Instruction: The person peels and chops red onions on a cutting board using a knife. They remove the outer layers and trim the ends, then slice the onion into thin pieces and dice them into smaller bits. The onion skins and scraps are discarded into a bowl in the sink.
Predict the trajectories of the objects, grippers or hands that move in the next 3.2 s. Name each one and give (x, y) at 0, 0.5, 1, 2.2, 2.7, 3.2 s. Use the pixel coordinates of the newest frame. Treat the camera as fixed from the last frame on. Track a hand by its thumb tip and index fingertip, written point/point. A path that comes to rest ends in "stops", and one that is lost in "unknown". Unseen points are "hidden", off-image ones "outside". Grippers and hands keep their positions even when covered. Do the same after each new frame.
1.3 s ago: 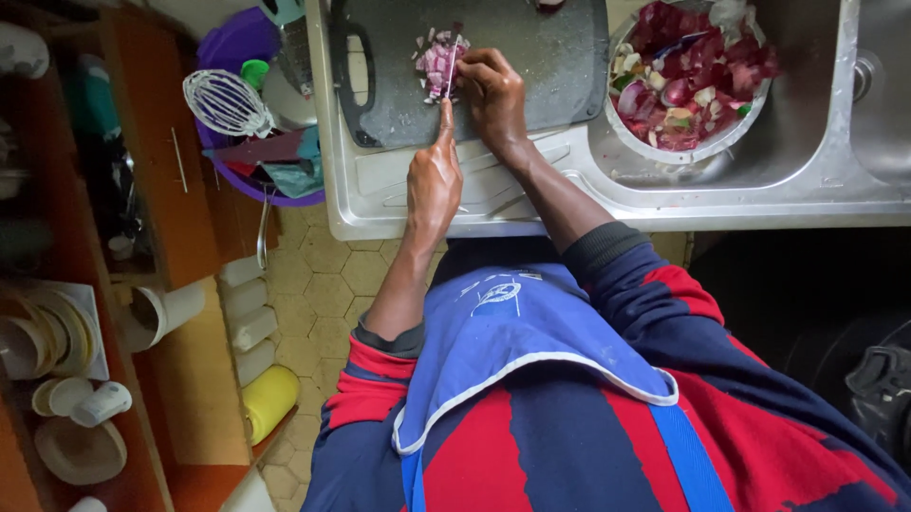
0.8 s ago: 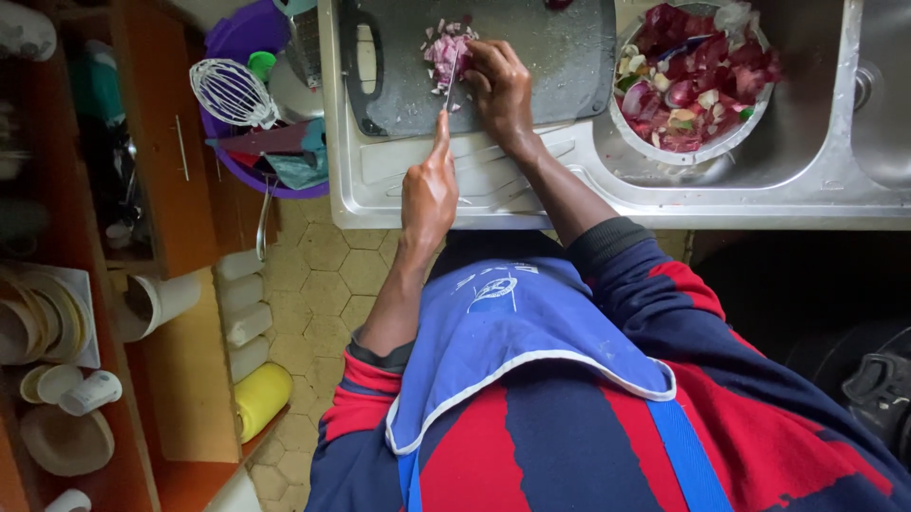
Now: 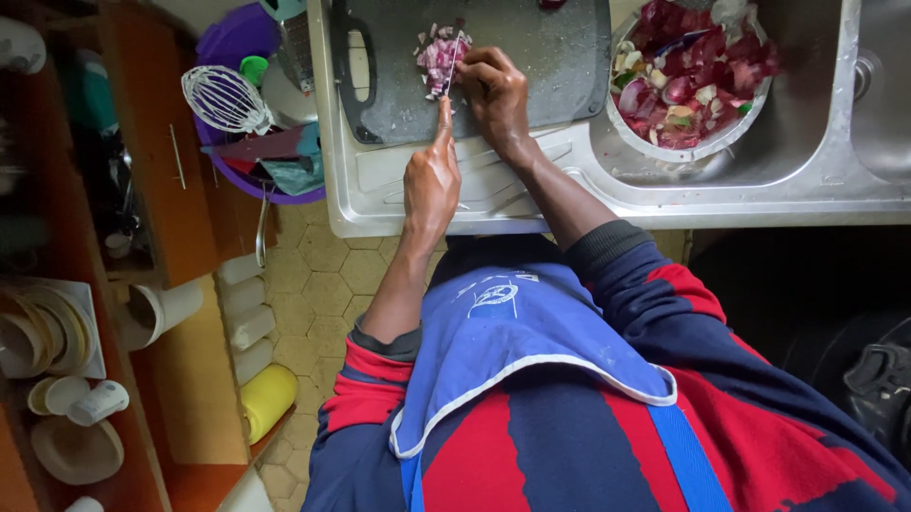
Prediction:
small kitchen knife: (448, 84) (450, 83) (443, 101) (484, 71) (492, 71) (498, 69)
peeled red onion half: (551, 3) (551, 3) (551, 3) (515, 55) stops
left hand: (450, 143)/(441, 99) (450, 145)/(441, 101) (444, 167)/(433, 124) (473, 110)/(474, 102) (483, 113)/(480, 87) (491, 108)/(493, 85)
right hand: (454, 69)/(456, 69) (455, 68)/(457, 69) (490, 40)/(477, 32) (526, 64)/(518, 33) (516, 65)/(520, 35) (511, 70)/(520, 41)

